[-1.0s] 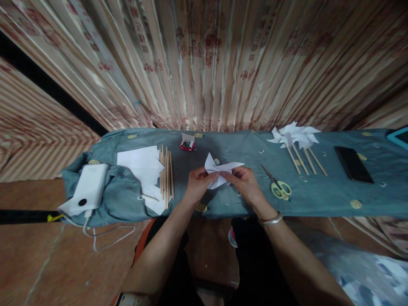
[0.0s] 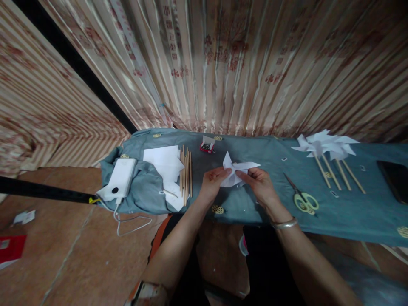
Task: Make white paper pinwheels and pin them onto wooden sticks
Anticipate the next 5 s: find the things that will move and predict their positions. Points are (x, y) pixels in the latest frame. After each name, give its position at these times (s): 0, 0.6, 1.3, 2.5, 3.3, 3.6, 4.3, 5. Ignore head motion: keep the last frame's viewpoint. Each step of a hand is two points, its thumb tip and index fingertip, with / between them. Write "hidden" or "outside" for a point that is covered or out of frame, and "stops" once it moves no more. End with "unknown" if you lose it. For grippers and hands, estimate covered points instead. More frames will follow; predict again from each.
white paper pinwheel: (234, 170) (237, 169) (231, 176) (232, 182) (235, 181) (236, 174) (235, 179) (234, 210)
wooden stick: hidden (186, 176) (196, 178) (226, 194) (225, 192) (221, 197) (222, 211) (231, 257)
left hand: (231, 168)/(232, 172) (188, 168)/(187, 160) (202, 168)/(201, 163) (234, 189)/(229, 185) (237, 186)/(232, 183) (237, 183)/(237, 180) (236, 193)/(234, 188) (239, 227)/(234, 221)
right hand: (236, 172)/(241, 177) (239, 170)/(240, 172) (235, 179)/(233, 176) (245, 183)/(238, 179) (244, 182)/(240, 182) (240, 175)/(238, 174) (237, 179)/(234, 176) (232, 215)/(237, 211)

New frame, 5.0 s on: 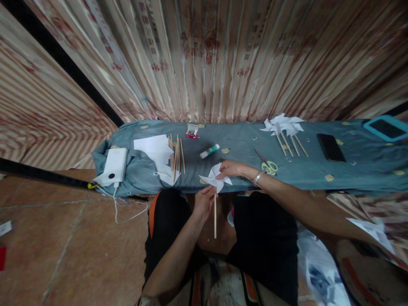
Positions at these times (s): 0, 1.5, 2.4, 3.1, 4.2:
white paper pinwheel: (216, 178) (217, 181) (218, 180) (222, 177) (228, 141)
wooden stick: (215, 209) (217, 206) (220, 205) (223, 208) (227, 165)
left hand: (220, 187)/(216, 186) (220, 192)/(222, 200) (221, 192)/(224, 199) (225, 191)/(228, 194) (231, 156)/(230, 157)
right hand: (215, 181)/(219, 179) (217, 182)/(218, 175) (217, 181)/(219, 176) (222, 157)/(222, 168) (247, 134)/(236, 141)

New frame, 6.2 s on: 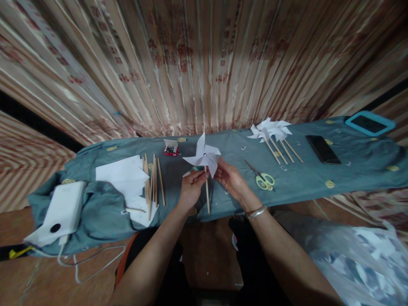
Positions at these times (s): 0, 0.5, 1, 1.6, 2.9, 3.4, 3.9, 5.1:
white paper pinwheel: (204, 155) (195, 149) (195, 148) (202, 144) (230, 163) (228, 162) (225, 162) (224, 161)
wooden stick: (207, 184) (200, 179) (200, 179) (205, 175) (222, 193) (220, 192) stops
left hand: (210, 173)/(211, 171) (203, 168)/(203, 167) (202, 167)/(202, 166) (207, 173)/(205, 168) (228, 194)/(226, 190) (226, 192)/(225, 188) (223, 192)/(224, 189) (222, 191)/(222, 188)
right hand: (218, 158)/(211, 166) (203, 177)/(200, 181) (197, 196)/(200, 199) (202, 189)/(204, 193) (243, 148)/(238, 150) (235, 154)/(233, 155) (233, 156)/(233, 158) (229, 161)/(233, 165)

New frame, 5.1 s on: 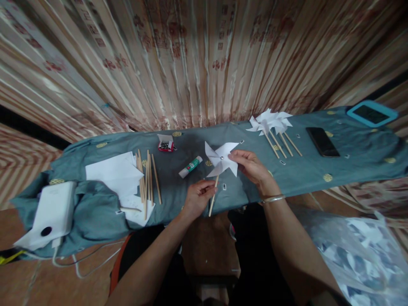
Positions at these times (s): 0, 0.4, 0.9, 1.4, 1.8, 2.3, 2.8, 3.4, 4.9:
wooden stick: (215, 188) (214, 187) (213, 185) (215, 189) (213, 188) (213, 186) (214, 189) (215, 194) (218, 198)
left hand: (220, 189)/(220, 185) (219, 189)/(219, 185) (216, 186)/(216, 182) (220, 189)/(218, 185) (216, 189)/(218, 184) (216, 188)/(216, 184) (219, 190)/(218, 186) (223, 193)/(220, 188) (226, 199)/(224, 192)
right hand: (227, 159)/(231, 162) (223, 161)/(231, 165) (220, 162)/(222, 168) (231, 152)/(230, 155) (225, 157)/(225, 158) (224, 158)/(223, 158) (225, 160)/(225, 158) stops

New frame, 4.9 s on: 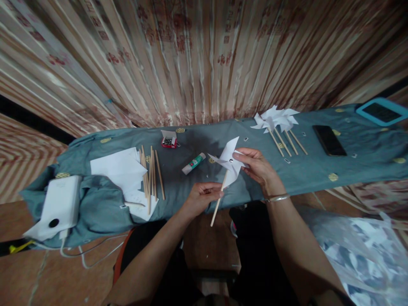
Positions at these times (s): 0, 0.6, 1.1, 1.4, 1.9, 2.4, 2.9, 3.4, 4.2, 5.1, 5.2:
white paper pinwheel: (230, 161) (228, 159) (225, 156) (224, 155) (222, 153) (222, 153) (221, 153) (221, 154) (218, 150) (216, 148) (215, 148)
wooden stick: (221, 195) (219, 191) (217, 188) (217, 189) (214, 186) (209, 181) (206, 180) (207, 182) (206, 178) (204, 176) (203, 175)
left hand: (229, 195)/(227, 188) (227, 192)/(224, 187) (223, 189)/(223, 183) (225, 189)/(223, 183) (218, 185)/(219, 180) (215, 180)/(217, 180) (212, 176)/(216, 181) (214, 180)/(217, 182) (210, 177)/(212, 175) (209, 174)/(209, 171) (207, 173)/(207, 170)
right hand: (232, 156)/(231, 154) (229, 154)/(229, 153) (226, 152)/(228, 151) (225, 153)/(228, 151) (221, 156)/(224, 153) (223, 155)/(224, 154) (222, 155)/(222, 153) (221, 157)/(223, 154) (229, 148)/(230, 153) (225, 151)/(226, 155) (225, 151)/(226, 154)

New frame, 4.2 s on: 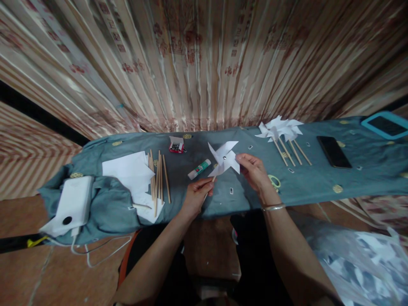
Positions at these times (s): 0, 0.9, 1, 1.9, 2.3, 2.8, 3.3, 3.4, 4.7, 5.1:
white paper pinwheel: (224, 158) (222, 156) (222, 155) (217, 151) stops
wooden stick: (212, 184) (210, 182) (209, 181) (207, 179) stops
left hand: (215, 183)/(217, 181) (215, 181)/(214, 178) (213, 180)/(213, 177) (213, 176)/(211, 172) stops
right hand: (236, 157)/(236, 161) (231, 160)/(232, 163) (232, 160)/(232, 162) (215, 165)/(216, 170) (236, 153)/(229, 159) (231, 157)/(231, 163) (221, 164)/(223, 172) (219, 165)/(223, 173) (233, 160)/(232, 164) (223, 166)/(227, 172)

